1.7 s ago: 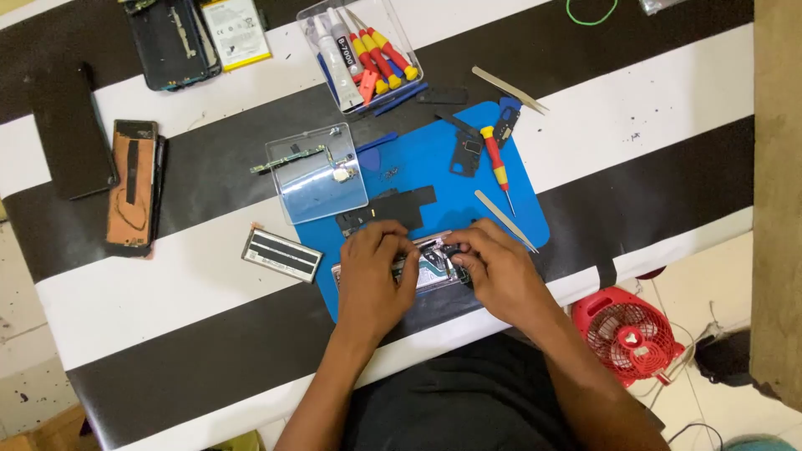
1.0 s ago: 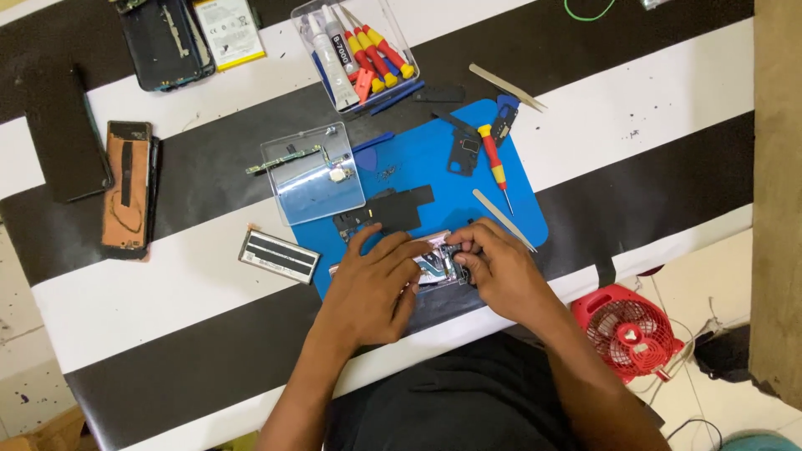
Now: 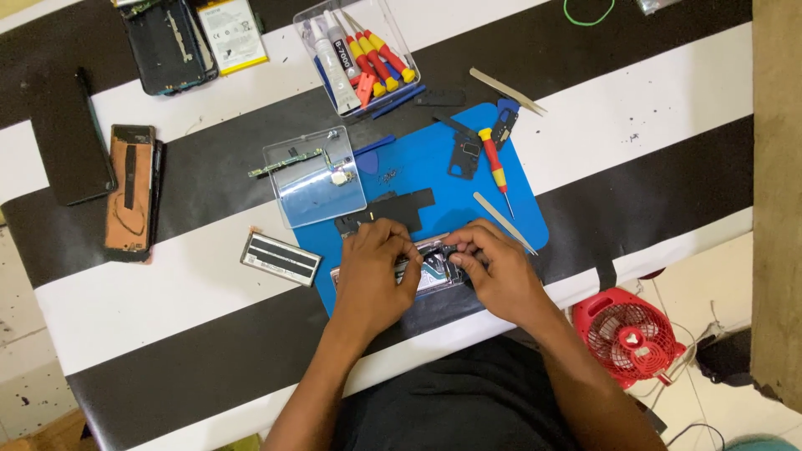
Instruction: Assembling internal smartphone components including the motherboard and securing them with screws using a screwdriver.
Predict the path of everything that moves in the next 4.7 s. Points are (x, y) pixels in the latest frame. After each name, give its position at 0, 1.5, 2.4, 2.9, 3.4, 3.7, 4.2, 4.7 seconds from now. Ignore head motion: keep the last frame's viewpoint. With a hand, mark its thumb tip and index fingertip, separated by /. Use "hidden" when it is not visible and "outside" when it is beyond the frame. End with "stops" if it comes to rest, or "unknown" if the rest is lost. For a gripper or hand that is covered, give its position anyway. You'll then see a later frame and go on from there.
small black speaker module: (460, 269) (457, 283) (452, 285) (451, 285) (451, 286) (451, 287) (452, 281) (453, 269)
left hand: (414, 260)/(414, 268) (415, 271)/(414, 281) (415, 272)/(415, 282) (415, 274)/(414, 283) (416, 274)/(412, 284) (418, 274)/(413, 284) (420, 263)/(415, 275) (391, 259)/(397, 252)
right hand: (456, 255)/(446, 242) (452, 268)/(440, 260) (453, 269)/(442, 263) (452, 271)/(441, 265) (452, 272)/(440, 266) (450, 272)/(437, 267) (454, 267)/(448, 261) (451, 251)/(446, 248)

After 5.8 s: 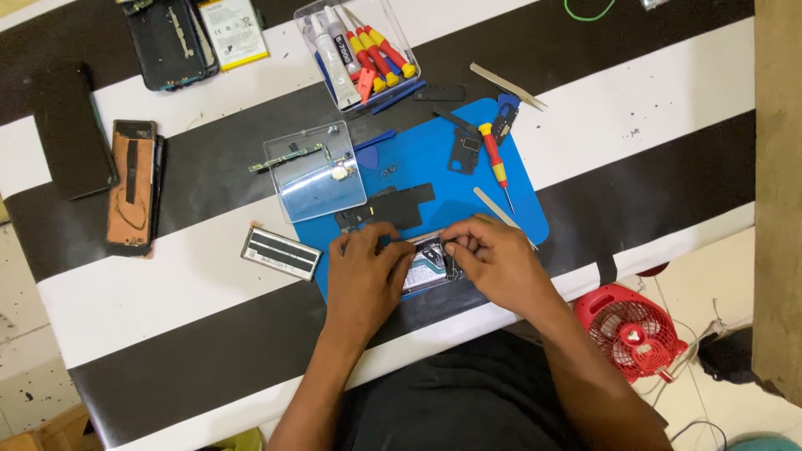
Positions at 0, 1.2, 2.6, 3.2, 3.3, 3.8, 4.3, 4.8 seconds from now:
small black speaker module: (454, 263) (458, 260) (454, 257) (457, 252) (457, 254) (458, 254) (467, 254) (468, 251)

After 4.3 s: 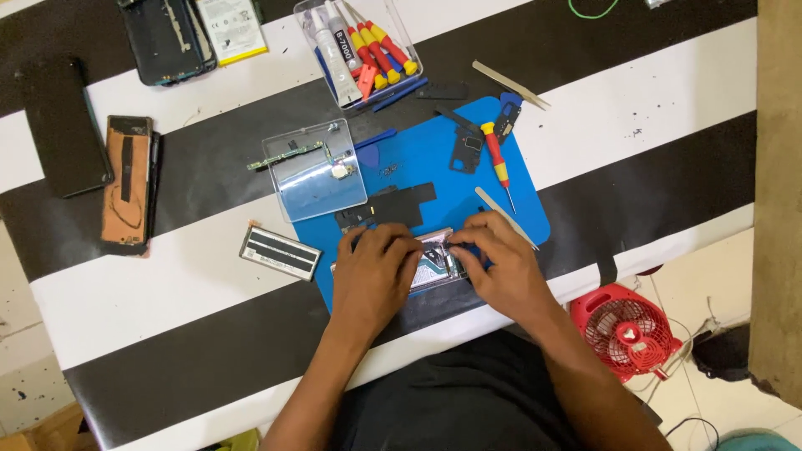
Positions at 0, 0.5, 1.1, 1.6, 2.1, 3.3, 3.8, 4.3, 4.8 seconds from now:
small black speaker module: (469, 254) (470, 251) hidden hidden (467, 249) (454, 253) (455, 255) (454, 257) (453, 262)
left hand: (417, 251)/(418, 246) (418, 249)/(414, 244) (393, 249)/(395, 241) (408, 251)/(408, 245) (407, 249)/(404, 247) stops
right hand: (456, 244)/(448, 239) (454, 247)/(451, 235) (436, 252)/(428, 251) (435, 251)/(427, 253) (481, 228)/(475, 223) (460, 247)/(458, 232) (458, 247)/(454, 232) (451, 248)/(449, 237) (448, 249)/(439, 247)

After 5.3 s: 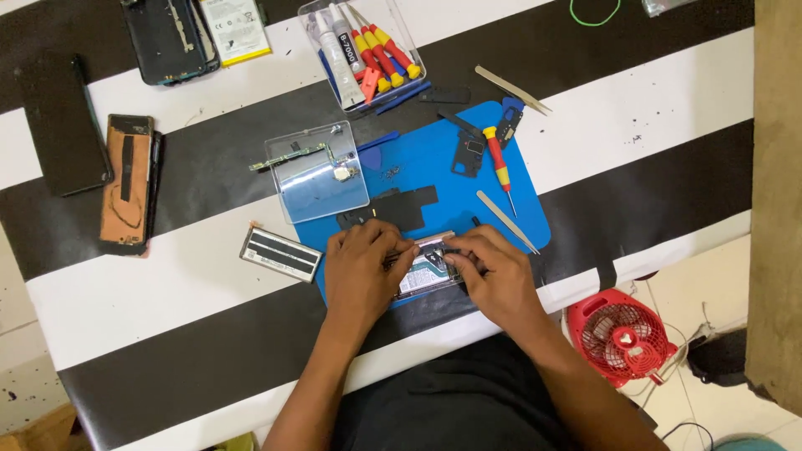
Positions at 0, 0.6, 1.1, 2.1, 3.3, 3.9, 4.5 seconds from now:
small black speaker module: (455, 263) (454, 257) (456, 265) (459, 215) (488, 238) (476, 210) (485, 220)
right hand: (448, 254)/(445, 243) (448, 264)/(451, 242) (450, 295)/(448, 247) (475, 226)/(472, 210) (500, 253)/(499, 240) (461, 229)/(465, 239) (497, 225)/(499, 213)

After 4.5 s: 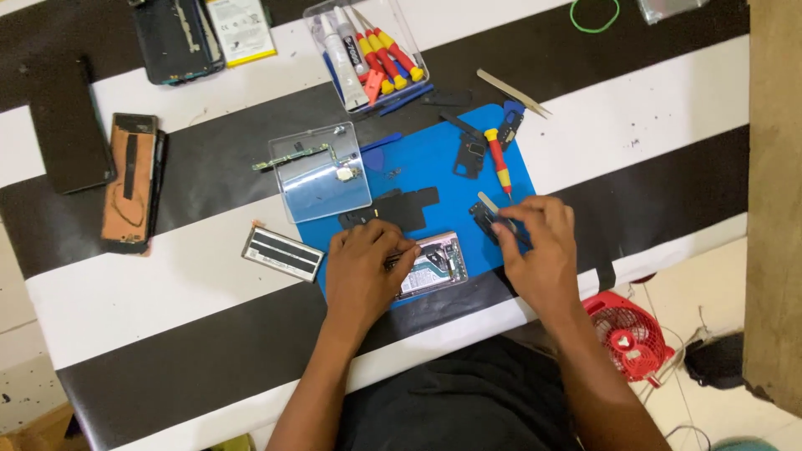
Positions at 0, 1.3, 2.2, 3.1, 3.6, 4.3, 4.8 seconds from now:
small black speaker module: (486, 220) (478, 228) (457, 256) hidden hidden hidden hidden
left hand: (415, 249)/(406, 252) (414, 247)/(408, 254) (425, 251)/(412, 247) (422, 250)/(413, 246) (415, 254)/(411, 248) (399, 241)/(410, 240) (415, 254)/(407, 251)
right hand: (499, 225)/(500, 214) (491, 230)/(487, 219) (466, 260)/(456, 238) (446, 249)/(441, 246) (440, 246)/(438, 257) (427, 246)/(429, 251) (431, 242)/(430, 256)

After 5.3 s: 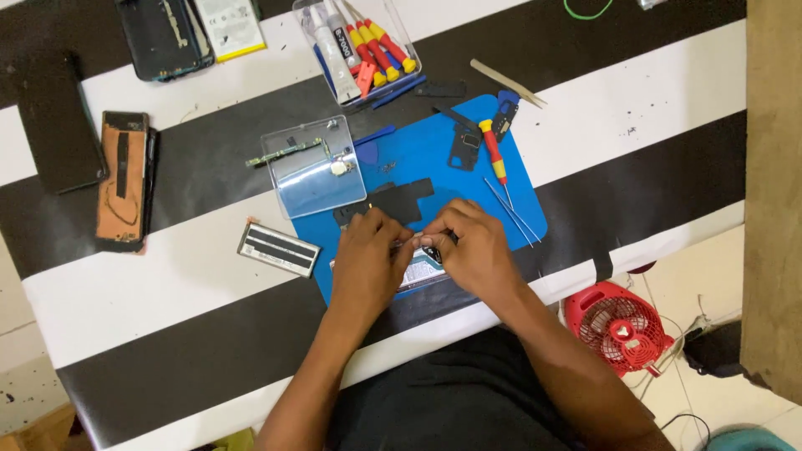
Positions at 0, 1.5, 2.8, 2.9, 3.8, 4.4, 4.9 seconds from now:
flat black cover plate with charging coil: (386, 203) (386, 203) (387, 205) (388, 204) (394, 207) (394, 236) (388, 247)
left hand: (414, 242)/(407, 243) (397, 230)/(406, 228) (358, 228)/(352, 208) (345, 232)/(332, 209) (354, 228)/(343, 215) (351, 257)/(351, 219) (354, 272)/(353, 249)
right hand: (421, 232)/(426, 238) (464, 251)/(459, 230) (472, 243)/(470, 228) (474, 235)/(472, 221) (428, 205)/(422, 197) (441, 267)/(422, 224) (420, 224)/(415, 227)

